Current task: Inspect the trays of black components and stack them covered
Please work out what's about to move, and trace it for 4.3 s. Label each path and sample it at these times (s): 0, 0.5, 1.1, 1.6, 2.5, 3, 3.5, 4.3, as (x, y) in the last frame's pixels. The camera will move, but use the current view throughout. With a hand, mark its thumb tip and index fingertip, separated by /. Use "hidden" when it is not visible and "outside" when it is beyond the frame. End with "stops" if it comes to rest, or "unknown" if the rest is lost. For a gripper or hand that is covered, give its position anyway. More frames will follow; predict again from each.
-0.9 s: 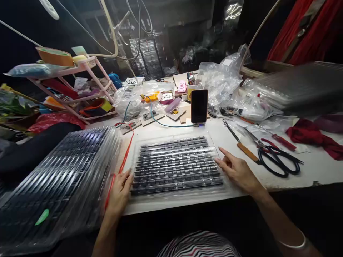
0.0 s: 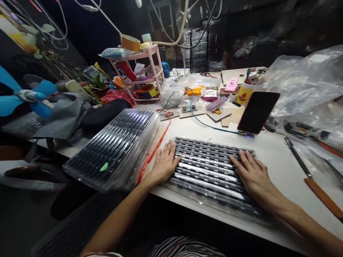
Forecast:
clear plastic lid with green sticker: (114, 145) (114, 145) (111, 145) (120, 165) (214, 165) (219, 122) (86, 142) (246, 130)
tray of black components: (114, 148) (114, 148) (108, 149) (115, 173) (215, 170) (222, 173) (222, 173) (219, 181)
clear ribbed plastic cover: (212, 171) (211, 171) (204, 178) stops
left hand: (179, 158)/(175, 144) (175, 166)/(173, 151) (69, 192)/(71, 174) (56, 196)/(62, 180) (171, 154)/(170, 156) (132, 153)/(139, 145) (197, 182)/(199, 181) (171, 157)/(176, 149)
right hand: (240, 174)/(233, 158) (228, 176)/(224, 156) (144, 118)/(144, 113) (151, 136)/(153, 137) (262, 175)/(260, 167) outside/(329, 128) (186, 226)/(169, 211) outside/(332, 159)

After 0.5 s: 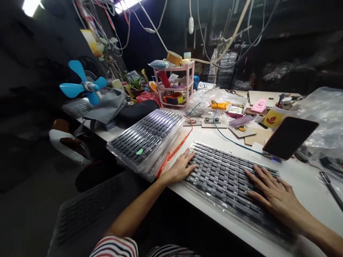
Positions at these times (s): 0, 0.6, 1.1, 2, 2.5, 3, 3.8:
clear plastic lid with green sticker: (147, 133) (145, 136) (148, 154) (234, 178) (255, 134) (151, 126) (276, 149)
tray of black components: (147, 136) (144, 138) (146, 158) (236, 182) (245, 184) (245, 184) (242, 190)
clear ribbed plastic cover: (230, 182) (223, 187) stops
left hand: (197, 168)/(195, 154) (117, 163)/(120, 149) (107, 163)/(108, 153) (194, 156)/(192, 158) (175, 143)/(177, 139) (224, 183)/(229, 180) (199, 157)/(201, 152)
right hand: (248, 192)/(245, 171) (175, 120)/(175, 115) (181, 135)/(180, 137) (289, 199)/(286, 194) outside (225, 205)/(204, 195) outside

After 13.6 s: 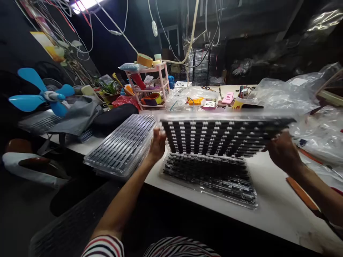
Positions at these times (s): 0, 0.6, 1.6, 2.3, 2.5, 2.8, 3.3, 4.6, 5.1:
clear plastic lid with green sticker: (222, 132) (208, 167) (210, 165) (138, 144) (122, 139) stops
tray of black components: (222, 136) (208, 169) (208, 167) (208, 167) (208, 167) (208, 167) (209, 168) (205, 164) (205, 164)
orange utility knife: (304, 197) (304, 197) (304, 197) (304, 197) (304, 197) (304, 197) (304, 197) hidden (305, 184)
left hand: (165, 135)/(166, 132) (173, 142)/(172, 146) (164, 149)/(165, 142) unknown

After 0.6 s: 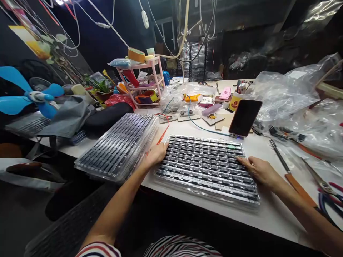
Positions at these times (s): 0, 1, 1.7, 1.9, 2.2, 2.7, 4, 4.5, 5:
clear plastic lid with green sticker: (206, 166) (207, 163) (133, 144) (116, 140) stops
orange utility knife: (300, 191) (300, 191) (300, 191) (300, 191) (300, 191) (300, 191) hidden (304, 180) (240, 157)
left hand: (170, 141)/(168, 145) (160, 150)/(160, 142) unknown
right hand: (237, 156)/(248, 166) (257, 168)/(255, 157) (257, 168)/(254, 162) (255, 169)/(252, 164) (255, 170)/(251, 165) (254, 171)/(252, 165) (288, 175)/(291, 178) (289, 174)/(296, 180) unknown

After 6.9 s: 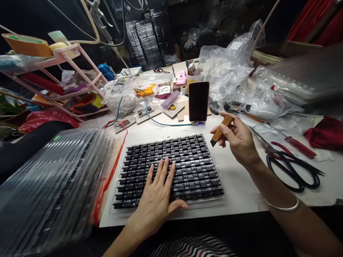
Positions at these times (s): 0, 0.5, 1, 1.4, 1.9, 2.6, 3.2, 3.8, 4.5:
tray of black components: (168, 170) (168, 170) (168, 170) (168, 170) (168, 170) (168, 170) (167, 175) (163, 178) (163, 178)
orange utility knife: (221, 130) (220, 127) (241, 148) (249, 165) (242, 183) (236, 177) (246, 175) (254, 175) (185, 157)
left hand: (186, 202)/(176, 164) (194, 207)/(184, 167) (154, 208)/(141, 181) unknown
right hand: (220, 125)/(219, 115) (223, 124)/(223, 113) (242, 158)/(244, 137) (244, 172)/(250, 165) (224, 201)/(226, 191) (219, 196)/(224, 187) (221, 201)/(227, 189) (223, 201)/(229, 189) (152, 179)/(158, 154)

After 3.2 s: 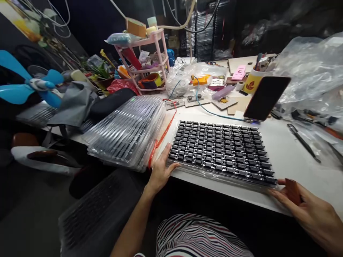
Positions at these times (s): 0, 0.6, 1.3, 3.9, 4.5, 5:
clear plastic lid with green sticker: (126, 126) (126, 126) (126, 126) (126, 126) (123, 129) (120, 131)
orange utility knife: (293, 191) (305, 195) (224, 148) hidden (300, 155) (303, 157)
left hand: (180, 163)/(172, 143) (192, 177)/(191, 165) (211, 181)/(211, 166) (175, 170)/(176, 162) unknown
right hand: (271, 192)/(277, 187) (274, 193)/(279, 188) (217, 144)/(219, 129) unknown

